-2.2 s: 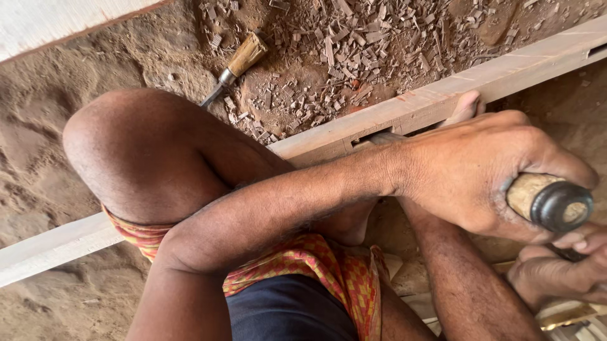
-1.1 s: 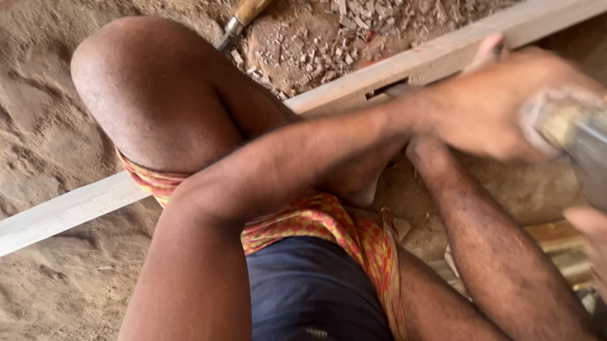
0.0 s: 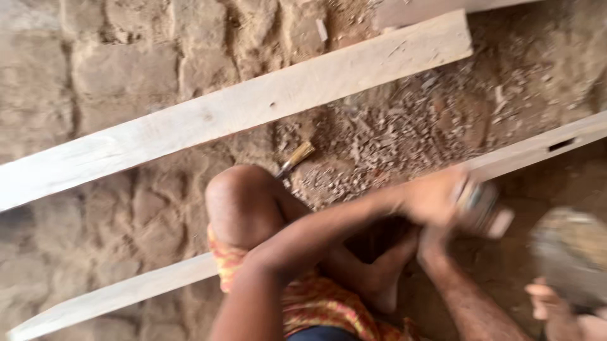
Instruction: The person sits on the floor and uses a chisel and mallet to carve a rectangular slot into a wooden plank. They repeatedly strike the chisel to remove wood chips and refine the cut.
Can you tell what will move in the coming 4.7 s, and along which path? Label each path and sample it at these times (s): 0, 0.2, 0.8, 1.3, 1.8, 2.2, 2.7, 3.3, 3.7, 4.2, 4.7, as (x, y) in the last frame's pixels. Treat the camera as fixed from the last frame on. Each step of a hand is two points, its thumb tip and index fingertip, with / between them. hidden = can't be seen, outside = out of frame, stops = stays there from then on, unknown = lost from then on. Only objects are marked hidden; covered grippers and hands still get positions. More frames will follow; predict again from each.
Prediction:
wide chisel with orange blade neck and black-ringed handle: (471, 199) (465, 254) (462, 246) (476, 229) (448, 260) (477, 207) (486, 239) (472, 223) (408, 270) (465, 213) (426, 225)
metal-headed adze mallet with dark handle: (572, 260) (569, 290) outside (549, 249) outside outside outside (588, 338) (554, 268) (580, 328) (505, 245)
left hand: (491, 231)/(476, 222) (469, 262)/(482, 251) (473, 277)/(471, 250) (486, 257)/(485, 242) (471, 284)/(485, 274) (503, 241)/(473, 224) (488, 257)/(493, 240) (478, 255)/(460, 239) (456, 303)/(445, 289) (493, 245)/(456, 225) (441, 247)/(452, 237)
right hand: (530, 290)/(546, 298) (522, 290)/(540, 295) (433, 218)/(444, 231) (506, 284)/(533, 304) (603, 307)/(589, 327) outside (560, 323)/outside (600, 321)/(588, 333) (531, 291)/(552, 278) (579, 325)/(584, 326) (511, 256)/(510, 251)

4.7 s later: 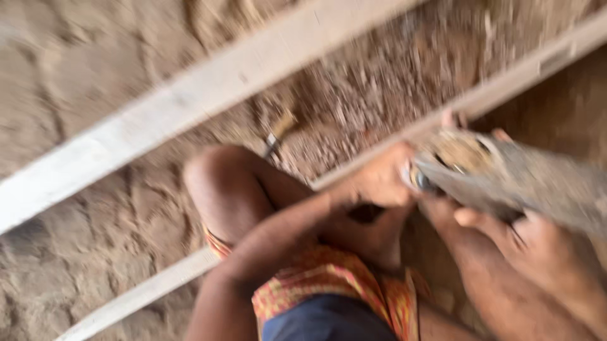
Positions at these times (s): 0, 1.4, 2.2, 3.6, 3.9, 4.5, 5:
wide chisel with orange blade neck and black-ringed handle: (416, 176) (378, 216) (427, 131) (490, 164) (471, 171) (514, 171) (443, 170)
metal-headed adze mallet with dark handle: (503, 185) (505, 169) (522, 230) (568, 254) (546, 166) (584, 256) (583, 213)
left hand: (434, 197)/(444, 184) (399, 225)/(406, 216) (469, 158)/(447, 142) (486, 181)/(488, 159) (494, 175)/(489, 145) (515, 195)/(512, 176) (467, 178)/(462, 174)
right hand: (509, 195)/(508, 190) (462, 183)/(485, 145) (556, 241)/(548, 238) (399, 171)/(416, 169) (460, 201)/(479, 198) outside (581, 268)/(580, 243)

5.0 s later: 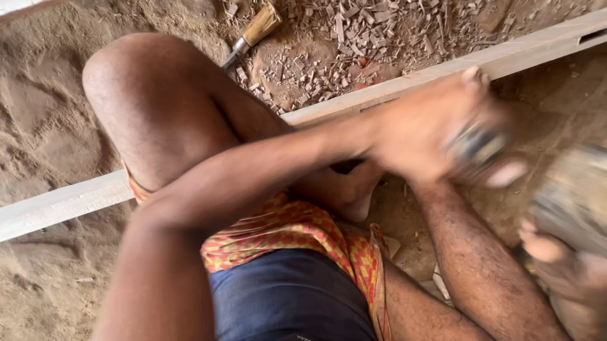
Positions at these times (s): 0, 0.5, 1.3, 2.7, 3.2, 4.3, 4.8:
wide chisel with orange blade neck and black-ringed handle: (474, 144) (501, 155) (521, 110) (561, 79) (515, 109) (502, 122) (599, 104)
metal-headed adze mallet with dark handle: (574, 208) (553, 242) (593, 188) (546, 160) (528, 162) (522, 138) (573, 223)
left hand: (503, 161)/(495, 154) (484, 181)/(496, 177) (483, 120)/(470, 111) (512, 101)/(501, 89) (470, 124)/(481, 105) (457, 137)/(484, 105) (569, 132)/(541, 118)
right hand: (554, 259)/(554, 233) (579, 264)/(591, 239) (531, 201)/outside (437, 82)/(453, 66) (477, 106)/(487, 88) (474, 142)/(475, 131) (543, 248)/(526, 232)

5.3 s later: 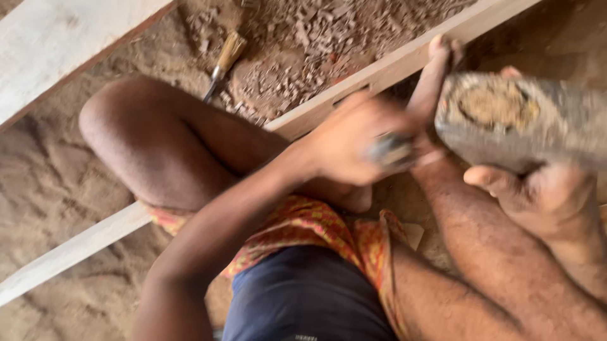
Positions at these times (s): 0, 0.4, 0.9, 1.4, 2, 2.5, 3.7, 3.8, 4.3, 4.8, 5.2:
wide chisel with orange blade neck and black-ringed handle: (389, 150) (443, 118) (486, 91) (258, 74) (261, 82) stops
narrow chisel with plain wooden handle: (222, 66) (222, 66) (222, 66) (222, 66) (215, 79) outside (467, 71) (406, 96) (355, 66) (440, 53) (400, 91)
metal-headed adze mallet with dark handle: (517, 128) (590, 185) (530, 152) (513, 141) (533, 139) (530, 161) (523, 157) (518, 157) (519, 165) (527, 162) (529, 159)
left hand: (422, 140)/(414, 122) (452, 121)/(431, 111) (501, 117)/(507, 50) (311, 40)/(308, 38) (239, 46)/(215, 11) (378, 17)/outside (472, 84)/(453, 77) (428, 112)/(412, 109) (385, 85)/(375, 102) (451, 85)/(434, 74) (412, 105)/(410, 103)
right hand: (518, 170)/(506, 152) (445, 130)/(452, 120) (589, 203)/(570, 172) (443, 41)/(454, 36) (606, 191)/(560, 151) outside/(579, 192) outside/(566, 178) outside/(564, 178) (447, 56)/(457, 53) (445, 61)/(451, 55) (446, 56)/(452, 42)

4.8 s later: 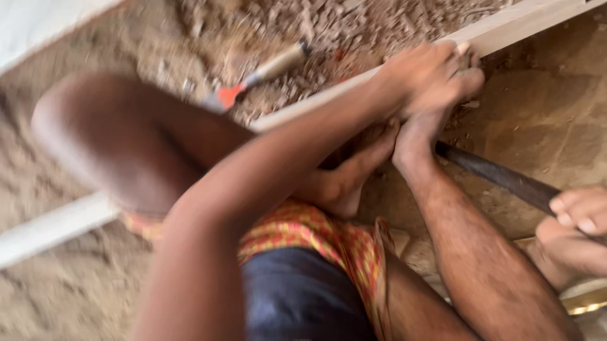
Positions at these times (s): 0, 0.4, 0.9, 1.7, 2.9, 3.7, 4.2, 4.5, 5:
narrow chisel with plain wooden handle: (455, 66) (406, 100) (420, 85) (466, 34) (439, 97) (433, 75) (400, 73) (369, 71) (381, 130)
metal-headed adze mallet with dark handle: (526, 189) (529, 189) (515, 183) (503, 192) (522, 186) (491, 187) (489, 189) (501, 187) (527, 205)
left hand: (461, 100)/(444, 83) (417, 114)/(415, 110) (448, 66)/(432, 59) (507, 69)/(456, 83) (459, 112)/(443, 109) (448, 86)/(449, 78) unknown
right hand: (459, 73)/(465, 63) (460, 69)/(468, 51) (463, 56)/(468, 47) (458, 70)/(460, 59) (432, 83)/(433, 67) (459, 67)/(459, 57) (459, 65)/(459, 63) (465, 65)/(467, 61) (460, 62)/(472, 56)

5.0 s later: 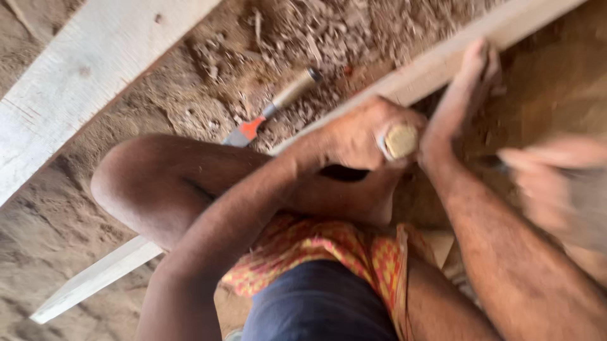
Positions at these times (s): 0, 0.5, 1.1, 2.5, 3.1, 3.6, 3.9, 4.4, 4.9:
narrow chisel with plain wooden handle: (399, 141) (383, 128) (337, 157) (409, 130) (422, 121) (408, 124) (401, 125) (391, 127) (343, 113)
metal-headed adze mallet with dark handle: (574, 194) (570, 199) (577, 167) (566, 171) (545, 171) (505, 180) (515, 156) (588, 151) (599, 123)
left hand: (406, 159)/(414, 136) (390, 153)/(396, 127) (397, 154)/(389, 157) (457, 192)/(415, 142) (455, 149)/(426, 137) (410, 168)/(420, 146) (413, 167)/(419, 147) (412, 139)/(411, 128) (373, 115)/(358, 121)
right hand: (473, 56)/(486, 45) (473, 73)/(487, 64) (568, 139)/(592, 141) outside outside/(590, 221) (536, 200)/(531, 167) (579, 201)/(554, 165) outside/(581, 140) outside/(593, 108)

